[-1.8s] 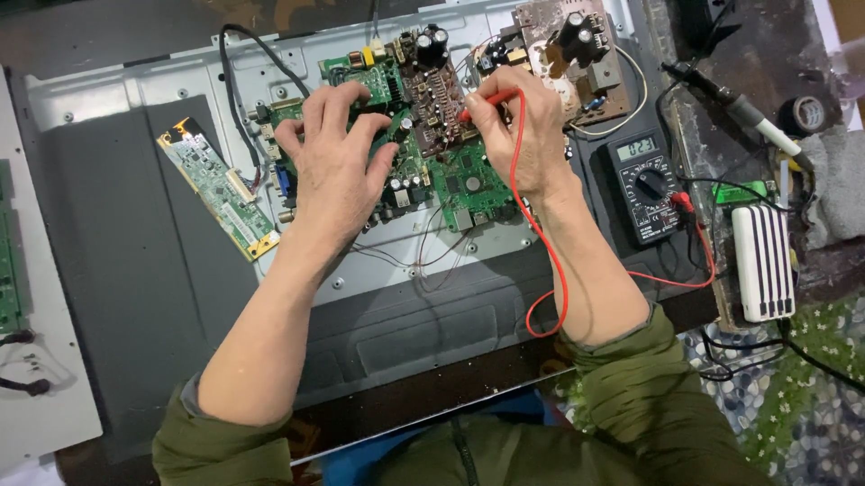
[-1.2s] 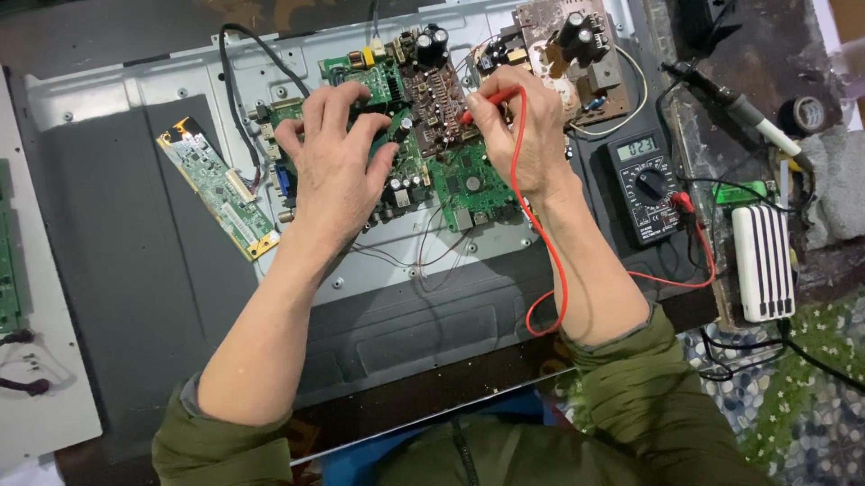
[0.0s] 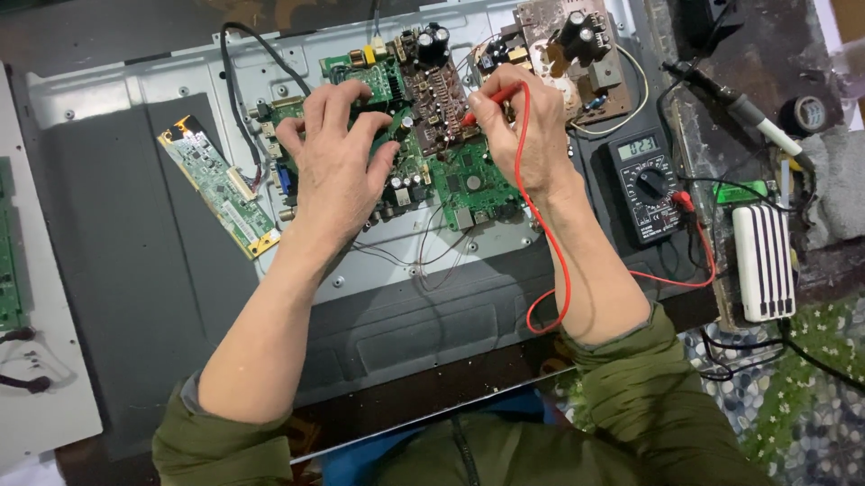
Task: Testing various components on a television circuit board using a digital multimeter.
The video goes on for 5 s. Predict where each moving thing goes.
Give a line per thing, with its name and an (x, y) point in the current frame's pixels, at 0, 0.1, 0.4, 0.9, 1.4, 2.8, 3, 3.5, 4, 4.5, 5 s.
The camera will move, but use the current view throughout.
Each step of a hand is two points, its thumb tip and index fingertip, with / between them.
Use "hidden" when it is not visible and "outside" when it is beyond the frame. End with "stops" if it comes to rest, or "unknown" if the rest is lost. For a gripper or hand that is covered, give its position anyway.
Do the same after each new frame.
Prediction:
right hand: (472, 92)/(482, 110) (473, 94)/(482, 111) (475, 91)/(486, 109) (471, 90)/(481, 110) (482, 80)/(489, 100) (472, 94)/(468, 97) (467, 99)/(465, 96) (461, 108)/(460, 103) (464, 100)/(462, 93) stops

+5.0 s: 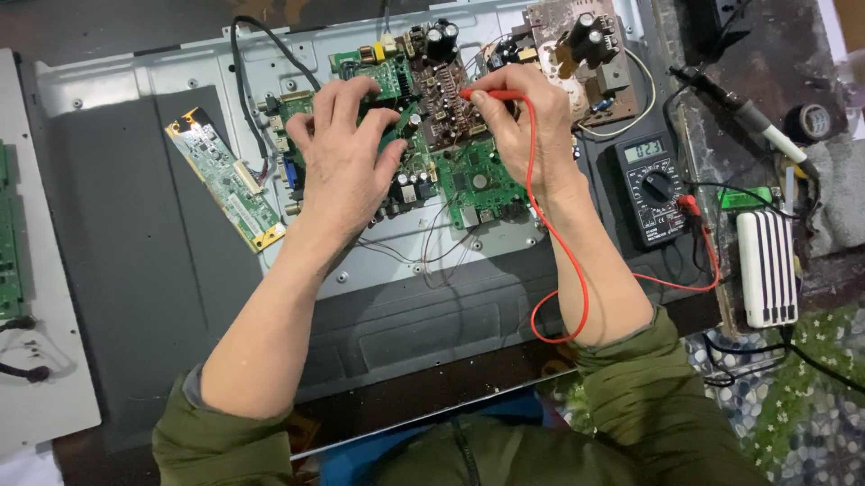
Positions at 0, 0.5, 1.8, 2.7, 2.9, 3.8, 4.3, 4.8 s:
red multimeter test probe: (493, 94) (488, 99) (495, 96) (476, 106) stops
right hand: (476, 92)/(476, 90) (472, 100)/(468, 95) (478, 91)/(476, 94) (460, 104)/(452, 103) (456, 107)/(454, 107) (458, 105)/(456, 104) (455, 109)/(455, 108) (453, 107)/(449, 101)

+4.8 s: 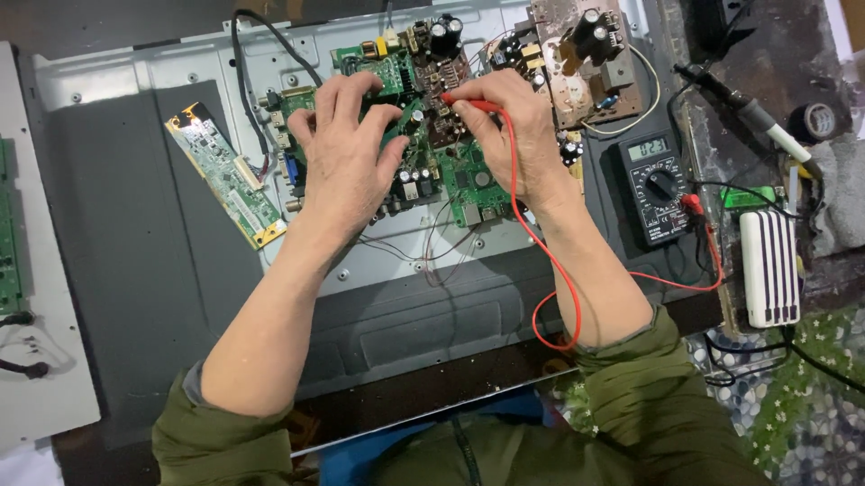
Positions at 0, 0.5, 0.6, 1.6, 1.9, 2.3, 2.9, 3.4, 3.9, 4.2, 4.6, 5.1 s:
red multimeter test probe: (473, 104) (475, 104) (480, 100) (474, 108) (489, 104) (486, 103) (486, 103) (485, 104) (482, 106) (491, 104) stops
left hand: (400, 141)/(390, 120) (401, 141)/(391, 120) (401, 142)/(391, 120) (400, 142)/(390, 119) (400, 142)/(390, 119) (401, 141)/(390, 120) (400, 142)/(390, 119) (400, 143)/(390, 120) (400, 143)/(390, 119) (400, 143)/(390, 120) (400, 143)/(390, 120) (432, 164)/(426, 144)
right hand: (455, 104)/(452, 98) (458, 103)/(454, 99) (465, 98)/(461, 96) (458, 104)/(455, 105) (475, 90)/(468, 109) (468, 95)/(467, 108) (470, 94)/(466, 107) (470, 96)/(465, 107) (463, 101)/(466, 109) (473, 95)/(471, 110) stops

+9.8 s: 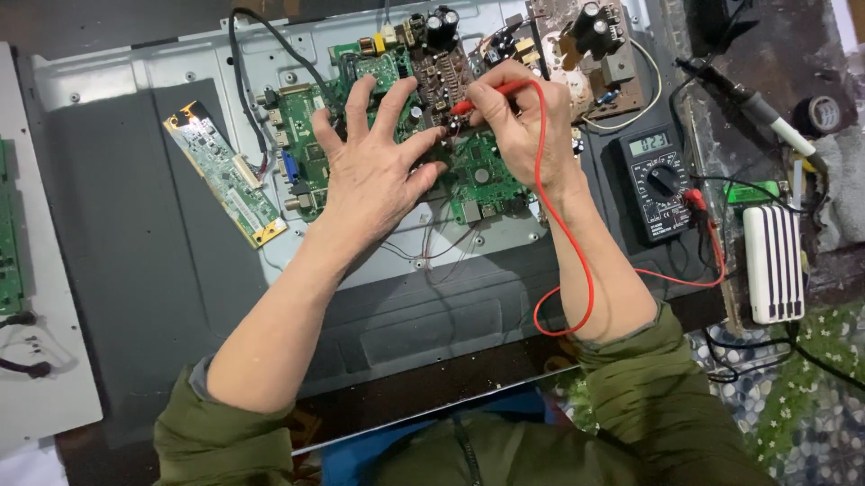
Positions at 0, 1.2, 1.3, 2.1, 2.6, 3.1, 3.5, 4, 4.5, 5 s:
red multimeter test probe: (491, 94) (492, 90) (491, 89) (464, 113) (465, 115) (459, 116) (456, 111) (458, 111) (462, 111) (463, 105)
left hand: (438, 168)/(433, 137) (439, 168)/(435, 138) (437, 164)/(432, 142) (406, 125)/(397, 113) (407, 125)/(398, 116) (406, 125)/(399, 118) (405, 126)/(401, 119) (406, 127)/(399, 117) stops
right hand: (473, 84)/(468, 103) (478, 80)/(469, 94) (476, 80)/(472, 91) (449, 114)/(447, 108) (451, 117)/(456, 116) (450, 127)/(446, 110) (446, 121)/(442, 104) (446, 119)/(440, 103) (455, 117)/(444, 106) (452, 112)/(443, 94)

